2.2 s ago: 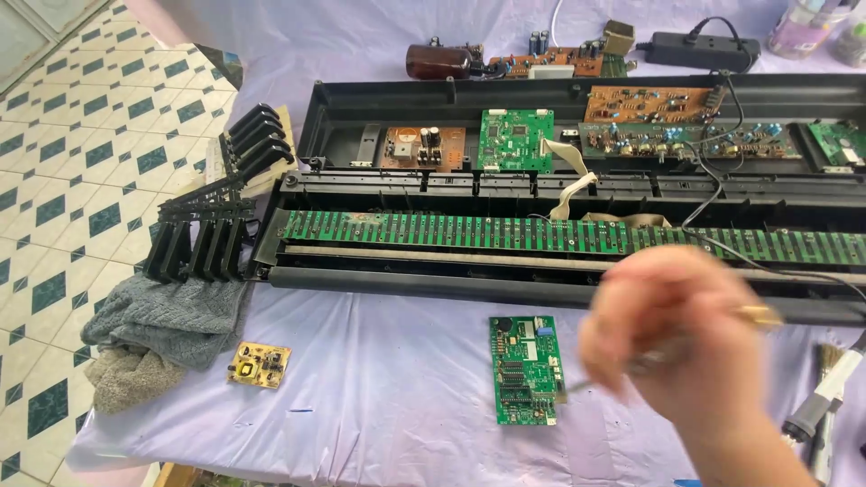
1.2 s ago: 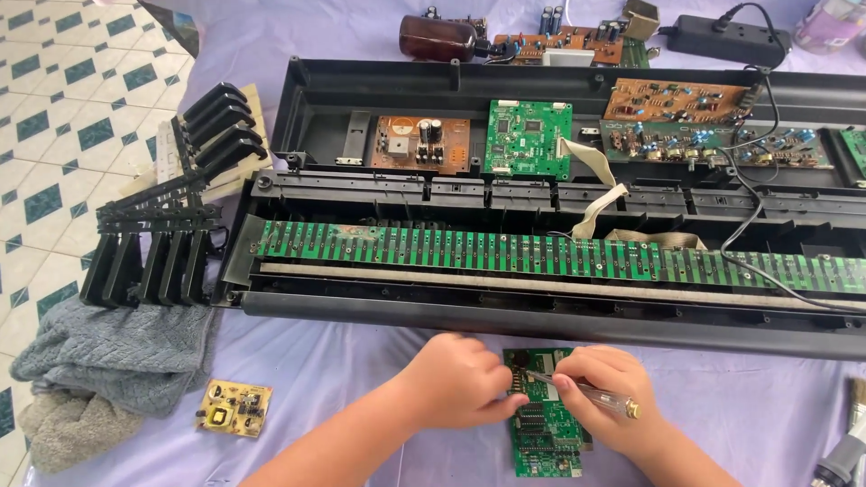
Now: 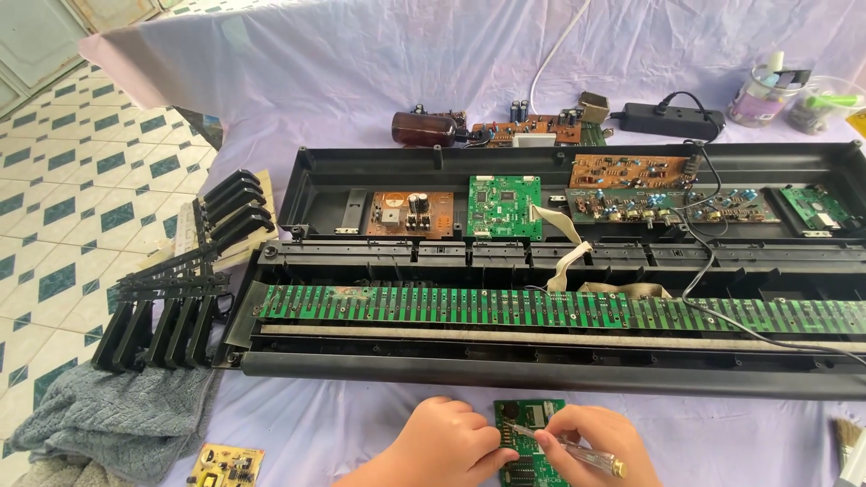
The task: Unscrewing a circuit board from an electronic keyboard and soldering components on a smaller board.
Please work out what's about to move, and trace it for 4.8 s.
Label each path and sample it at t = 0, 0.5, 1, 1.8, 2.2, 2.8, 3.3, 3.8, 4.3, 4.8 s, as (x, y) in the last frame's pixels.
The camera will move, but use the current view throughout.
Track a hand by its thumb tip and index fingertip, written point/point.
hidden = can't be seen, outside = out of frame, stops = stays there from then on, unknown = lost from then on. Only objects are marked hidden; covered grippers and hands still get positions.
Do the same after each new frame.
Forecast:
clear tester screwdriver with gold cap: (568, 448) (569, 445) (569, 447) (567, 447) (563, 446) (566, 445) (568, 443) (562, 458) (565, 462) (563, 466)
left hand: (511, 452)/(479, 453) (512, 460)/(478, 456) (510, 456)/(478, 458) (504, 445)/(473, 449) (503, 443)/(473, 448) (503, 449)/(470, 455) (503, 458)/(472, 457) (506, 470)/(473, 454) stops
right hand: (538, 441)/(555, 446) (541, 437)/(554, 442) (542, 438)/(551, 439) (539, 435)/(546, 435) (537, 435)/(545, 433) (537, 422)/(553, 440) (541, 435)/(557, 444) (533, 451)/(544, 456) (532, 455)/(550, 460) (538, 451)/(551, 463)

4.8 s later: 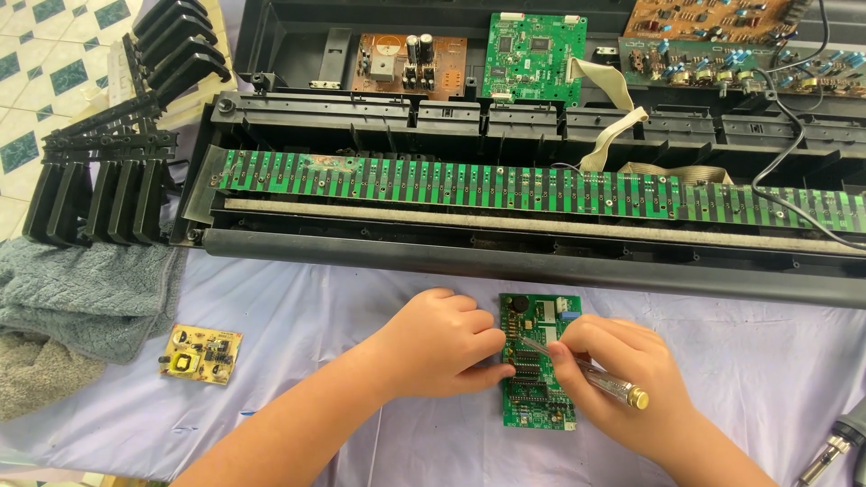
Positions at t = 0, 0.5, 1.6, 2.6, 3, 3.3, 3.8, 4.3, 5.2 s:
clear tester screwdriver with gold cap: (582, 369) (581, 369) (581, 362) (578, 369) (580, 364) (581, 357) (583, 367) (583, 366) (579, 350)
right hand: (552, 352)/(567, 366) (544, 356)/(564, 369) (552, 350)/(566, 360) (546, 359)/(562, 365) (538, 346)/(570, 365) (544, 342)/(562, 351) (550, 353)/(568, 365) (535, 364)/(565, 360) (559, 343)/(578, 349)

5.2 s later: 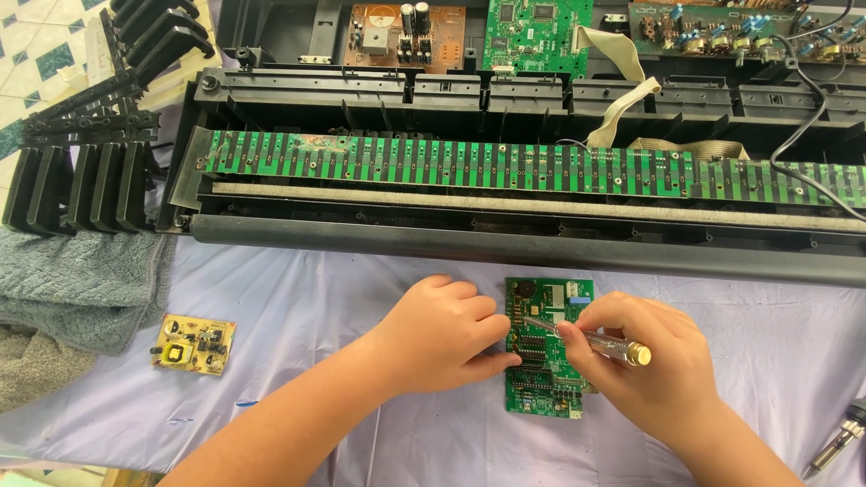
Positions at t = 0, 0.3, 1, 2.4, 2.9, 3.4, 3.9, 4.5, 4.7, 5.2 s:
clear tester screwdriver with gold cap: (586, 338) (591, 336) (594, 330) (589, 335) (594, 337) (594, 344) (595, 348) (600, 350) (600, 341) (587, 336)
left hand: (515, 355)/(480, 340) (515, 355)/(482, 341) (515, 355)/(482, 341) (516, 355)/(483, 341) (516, 354)/(485, 341) (519, 350)/(519, 287) (520, 348)/(522, 281) stops
right hand: (564, 331)/(585, 337) (564, 327)/(602, 342) (570, 324)/(589, 331) (575, 333)/(590, 329) (577, 327)/(597, 341) (575, 330)/(593, 345) (575, 333)/(596, 348) (580, 331)/(604, 356) (580, 327)/(599, 341) (567, 334)/(578, 334)

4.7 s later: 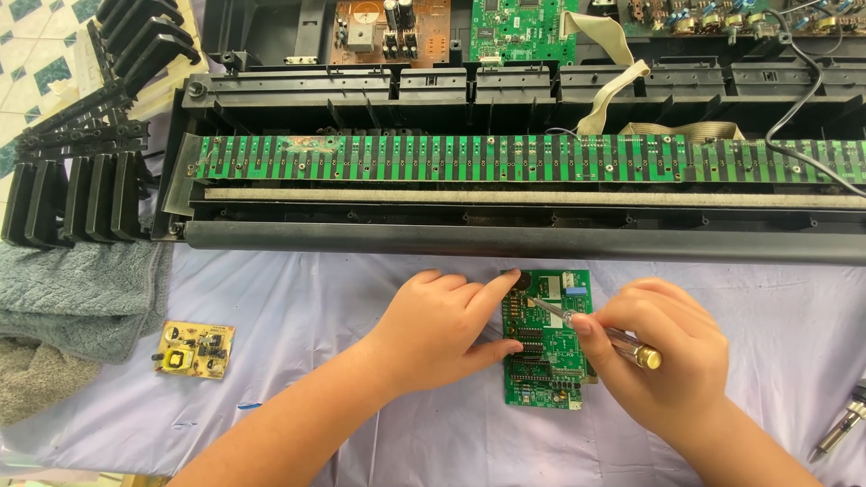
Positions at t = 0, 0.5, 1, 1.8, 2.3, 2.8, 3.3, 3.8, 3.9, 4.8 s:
clear tester screwdriver with gold cap: (594, 330) (581, 325) (586, 325) (582, 321) (597, 323) (602, 318) (599, 323) (592, 327) (594, 324) (589, 347)
right hand: (574, 317)/(593, 330) (561, 324)/(572, 324) (567, 317)/(578, 323) (563, 317)/(577, 321) (578, 307)/(594, 325) (584, 302)/(601, 324) (584, 305)/(600, 326) (574, 311)/(590, 330) (579, 307)/(595, 329) (567, 332)/(583, 349)

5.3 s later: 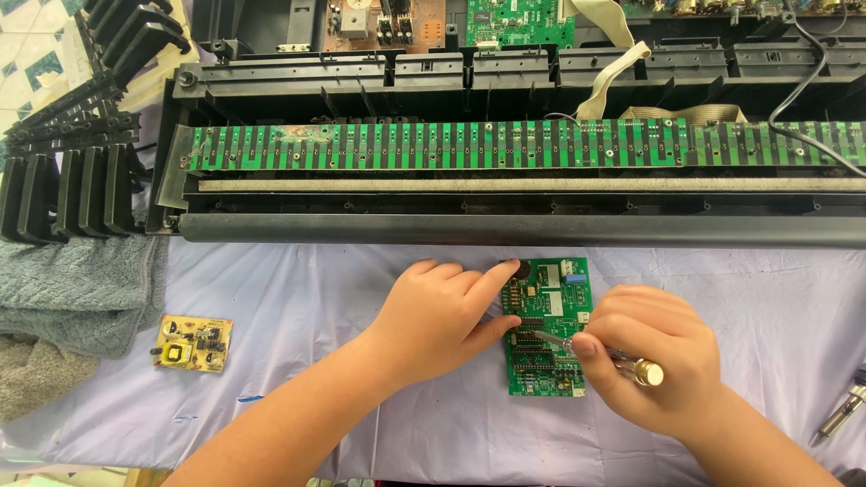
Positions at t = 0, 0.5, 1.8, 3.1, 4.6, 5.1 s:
clear tester screwdriver with gold cap: (595, 353) (593, 349) (602, 378) (612, 380) (581, 386) (606, 381)
right hand: (569, 336)/(590, 358) (568, 334)/(588, 349) (579, 362)/(602, 383) (589, 363)/(621, 394) (553, 379)/(579, 396) (584, 362)/(613, 396)

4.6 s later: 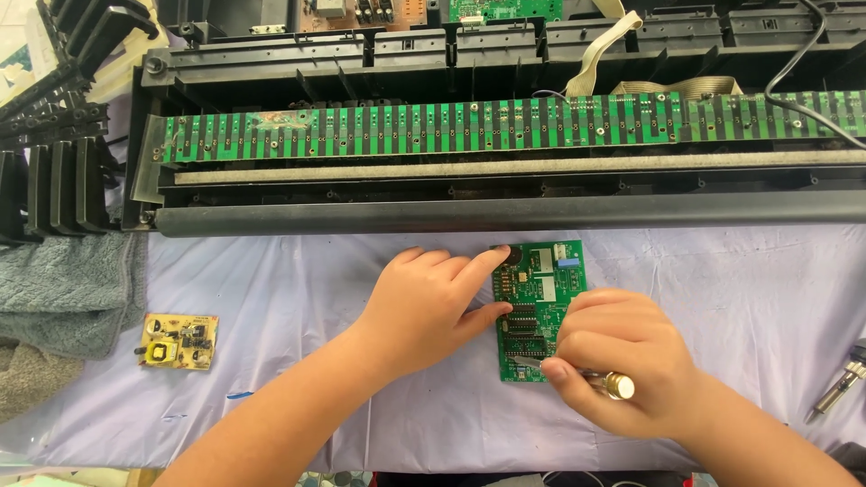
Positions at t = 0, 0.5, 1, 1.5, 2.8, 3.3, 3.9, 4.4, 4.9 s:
clear tester screwdriver with gold cap: (574, 372) (599, 365) (602, 352) (613, 371) (580, 373) (592, 385) (573, 379) (577, 374) (625, 359)
right hand: (545, 365)/(572, 381) (576, 347)/(606, 381) (575, 338)/(604, 366) (592, 356)/(613, 383) (548, 366)/(592, 385) (557, 377)/(598, 399) (542, 373)/(578, 390) (547, 363)/(574, 385) (593, 331)/(627, 372)

